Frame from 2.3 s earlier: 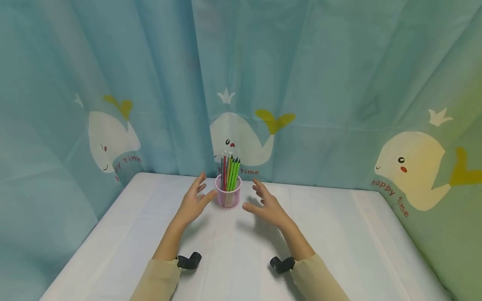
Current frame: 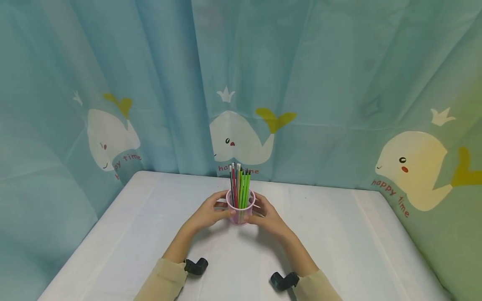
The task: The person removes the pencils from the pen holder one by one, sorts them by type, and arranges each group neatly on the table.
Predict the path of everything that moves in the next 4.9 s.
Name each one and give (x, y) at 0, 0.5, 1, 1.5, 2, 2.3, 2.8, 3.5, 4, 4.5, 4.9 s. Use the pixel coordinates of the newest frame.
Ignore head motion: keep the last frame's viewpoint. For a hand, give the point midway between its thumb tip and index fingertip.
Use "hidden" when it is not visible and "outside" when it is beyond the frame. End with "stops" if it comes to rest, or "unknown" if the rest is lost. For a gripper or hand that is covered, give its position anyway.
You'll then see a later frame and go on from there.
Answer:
pink mesh pen holder: (241, 207) (243, 212) (245, 220) (249, 230) stops
green pencil: hidden hidden hidden hidden hidden hidden (258, 214) (262, 214) (277, 205) (291, 206) (287, 213)
left hand: (233, 202) (236, 208) (237, 215) (243, 224) stops
right hand: (248, 205) (251, 211) (254, 218) (261, 225) (262, 216) (261, 214) (259, 213) (263, 211) (279, 200) (294, 194) (290, 198)

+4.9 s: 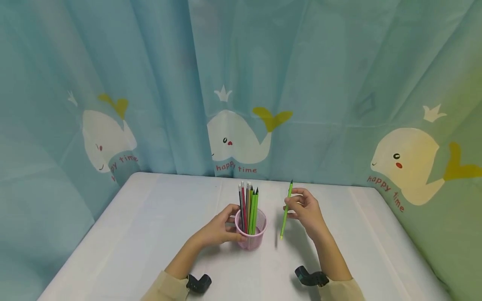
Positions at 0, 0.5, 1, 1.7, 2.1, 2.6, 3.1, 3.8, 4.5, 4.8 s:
green pencil: (286, 211) (281, 221) (281, 228) (280, 231) (279, 231) (279, 232) (275, 233) stops
right hand: (288, 196) (281, 206) (279, 211) (278, 215) (277, 217) (277, 217) (276, 210) (262, 202) (259, 206) (261, 207)

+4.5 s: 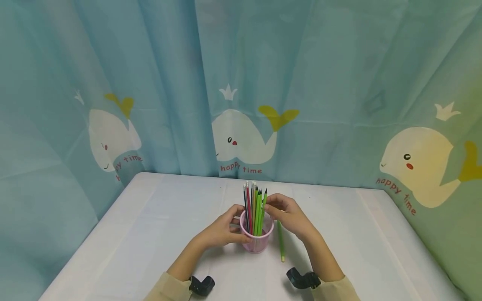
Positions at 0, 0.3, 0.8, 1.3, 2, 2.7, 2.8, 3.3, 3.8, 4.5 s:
green pencil: (263, 213) (265, 214) (268, 212) (270, 207) (277, 201) (293, 194) (293, 196) (293, 205) (292, 215) (289, 227)
right hand: (264, 206) (266, 207) (269, 204) (274, 199) (283, 191) (296, 187) (296, 187) (294, 193) (292, 201) (287, 212)

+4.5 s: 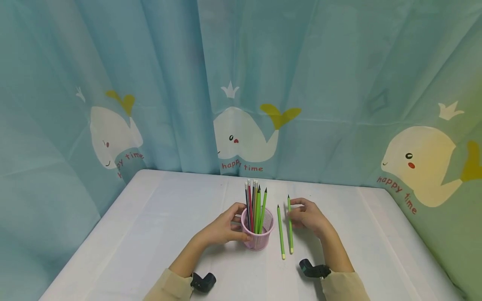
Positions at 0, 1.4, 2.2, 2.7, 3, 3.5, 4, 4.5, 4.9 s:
green pencil: (263, 211) (263, 211) (264, 213) (266, 215) (267, 214) (270, 212) (274, 208) (278, 204) (284, 200)
right hand: (288, 210) (272, 205) (266, 207) (268, 210) (268, 209) (273, 206) (279, 202) (284, 197) (288, 192)

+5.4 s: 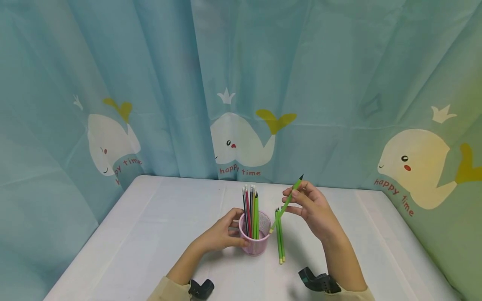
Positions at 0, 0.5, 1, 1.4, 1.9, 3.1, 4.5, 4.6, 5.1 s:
green pencil: (287, 204) (291, 206) (291, 211) (291, 218) (292, 224) (283, 235) stops
right hand: (292, 193) (295, 194) (292, 197) (292, 202) (292, 205) (288, 211) (259, 206) (258, 207) (260, 210)

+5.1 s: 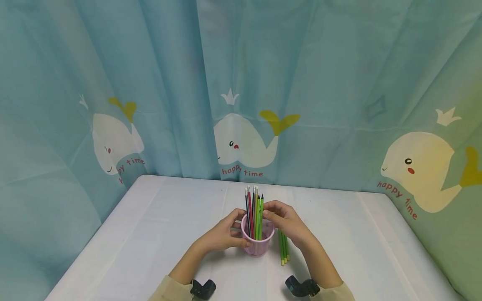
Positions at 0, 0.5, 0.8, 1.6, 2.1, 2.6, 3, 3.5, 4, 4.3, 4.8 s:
green pencil: (261, 218) (266, 219) (267, 218) (272, 214) (277, 209) (281, 207) (285, 206) (291, 206) (299, 207) (299, 210) (301, 215)
right hand: (262, 211) (266, 214) (268, 212) (275, 207) (281, 203) (283, 199) (289, 198) (296, 196) (300, 195) (300, 198) (300, 202)

